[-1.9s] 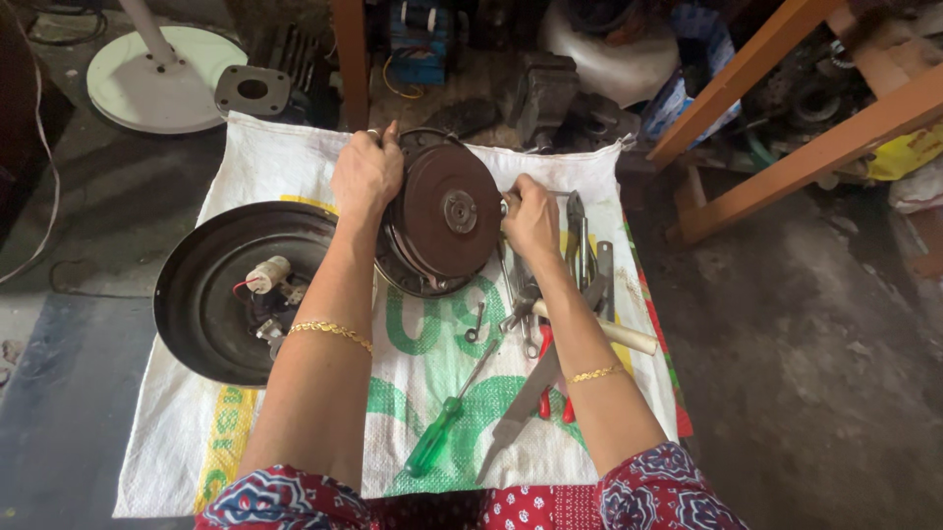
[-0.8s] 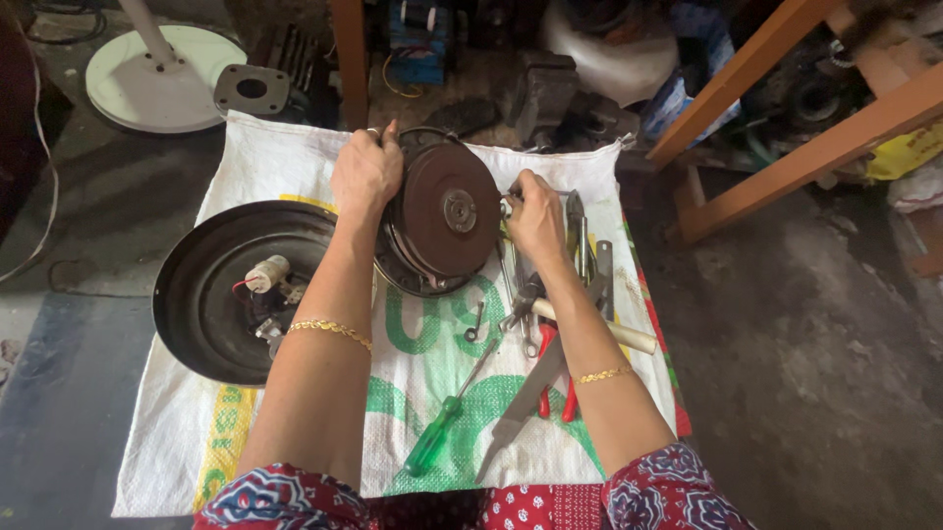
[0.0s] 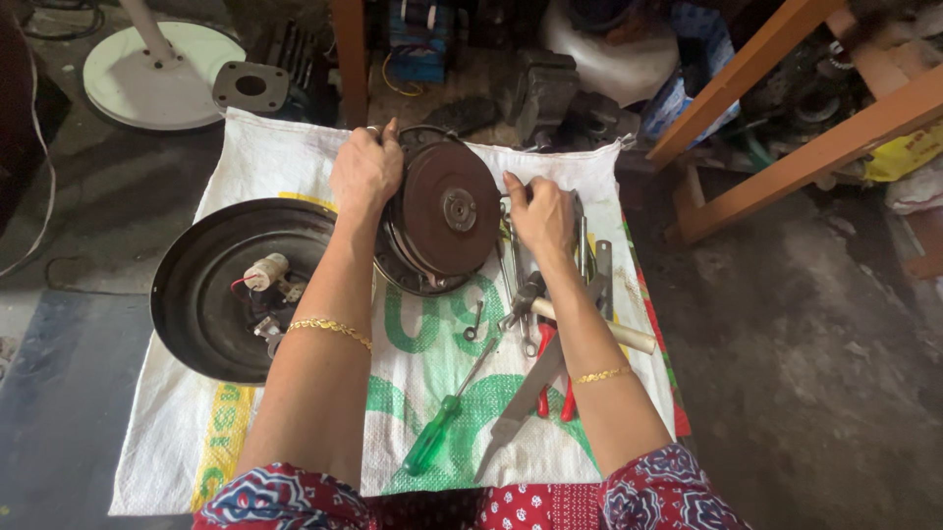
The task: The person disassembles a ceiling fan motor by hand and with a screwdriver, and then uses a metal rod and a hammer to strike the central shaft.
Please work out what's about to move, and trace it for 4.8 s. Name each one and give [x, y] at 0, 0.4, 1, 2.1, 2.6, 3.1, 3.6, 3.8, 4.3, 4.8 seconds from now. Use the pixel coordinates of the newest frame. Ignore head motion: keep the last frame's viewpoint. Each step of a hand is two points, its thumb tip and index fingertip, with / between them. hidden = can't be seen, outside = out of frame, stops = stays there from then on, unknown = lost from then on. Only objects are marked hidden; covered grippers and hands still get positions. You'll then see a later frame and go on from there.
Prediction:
right hand: [506, 178]/[523, 193] [506, 187]/[524, 188] [510, 184]/[528, 195] [508, 181]/[522, 199] [505, 191]/[518, 190] [507, 194]/[518, 185] [511, 193]/[519, 188] [505, 186]/[521, 190] [505, 197]/[517, 185] [512, 198]/[518, 193]

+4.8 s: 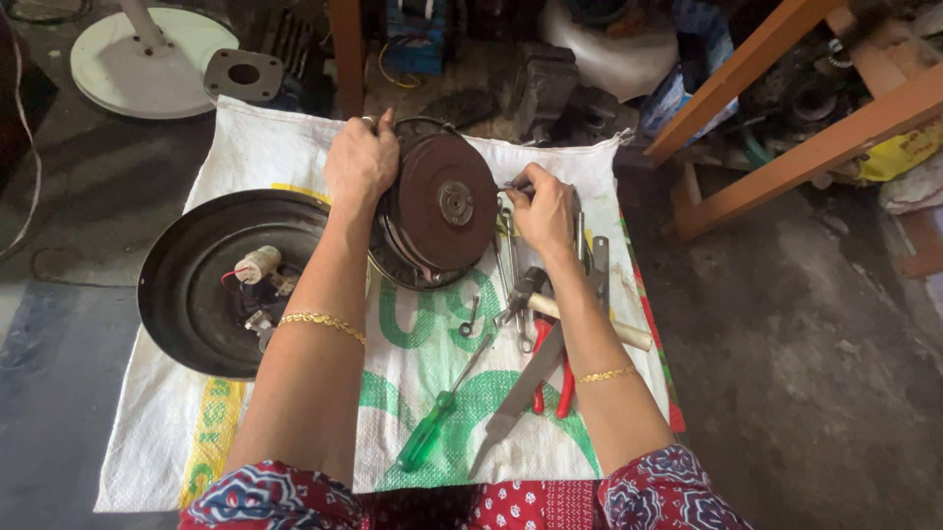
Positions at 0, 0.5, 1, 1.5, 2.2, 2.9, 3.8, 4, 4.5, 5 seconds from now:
small metal screwdriver tool: [516, 185] [496, 258] [464, 274] [443, 277] [446, 281] stops
right hand: [512, 192]/[518, 188] [484, 271]/[489, 264] [439, 274]/[467, 280] [436, 276]/[445, 279] [424, 275]/[445, 286] [438, 272]/[449, 283] stops

